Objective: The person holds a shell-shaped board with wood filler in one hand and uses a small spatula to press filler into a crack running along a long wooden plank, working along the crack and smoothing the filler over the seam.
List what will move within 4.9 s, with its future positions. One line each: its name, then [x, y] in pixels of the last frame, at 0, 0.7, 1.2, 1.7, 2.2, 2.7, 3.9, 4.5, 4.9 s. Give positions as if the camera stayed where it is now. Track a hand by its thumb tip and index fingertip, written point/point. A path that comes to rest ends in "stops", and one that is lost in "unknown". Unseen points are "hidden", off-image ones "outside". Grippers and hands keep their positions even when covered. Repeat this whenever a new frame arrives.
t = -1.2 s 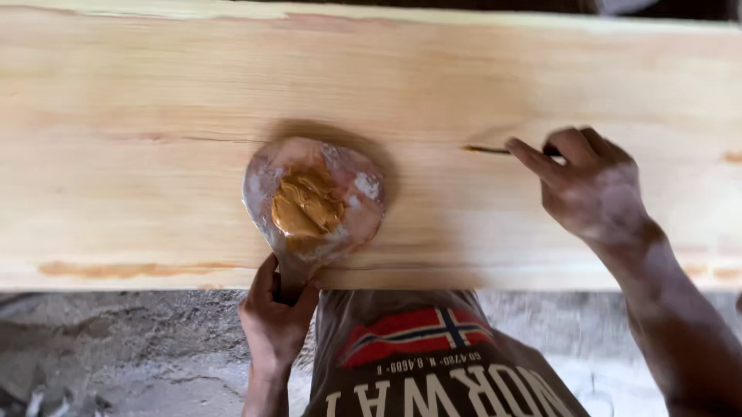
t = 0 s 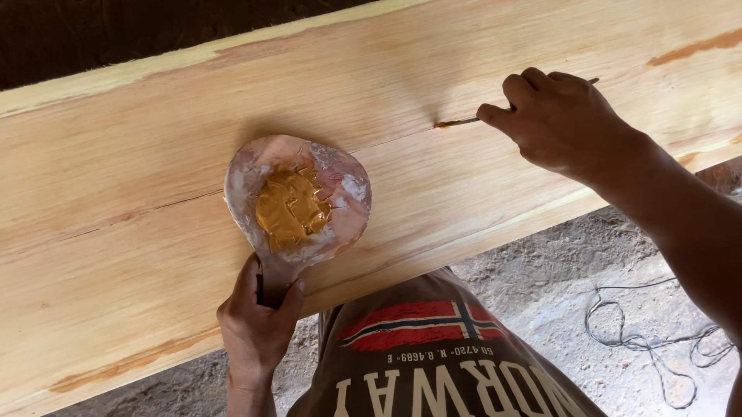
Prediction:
paddle-shaped board with ochre wood filler: [296, 206] [295, 211] [192, 182] [192, 195] [193, 210] [191, 216] [344, 208] stops
small thin spatula: [510, 109] [633, 77] [473, 138] [460, 131] [416, 135] [415, 132] [482, 135] [501, 141] [463, 167]
left hand: [298, 282]/[265, 248] [292, 288]/[259, 253] [232, 269]/[183, 244] [229, 278]/[181, 256] [225, 295]/[176, 273] [222, 300]/[176, 276] [329, 280]/[294, 244] [327, 274]/[300, 249] [332, 274]/[307, 252]
right hand: [513, 119]/[489, 110] [636, 89]/[621, 70] [464, 140]/[444, 139] [455, 133]/[435, 128] [410, 140]/[385, 138] [413, 132]/[390, 134] [472, 134]/[456, 132] [486, 138]/[469, 134] [462, 166]/[450, 155]

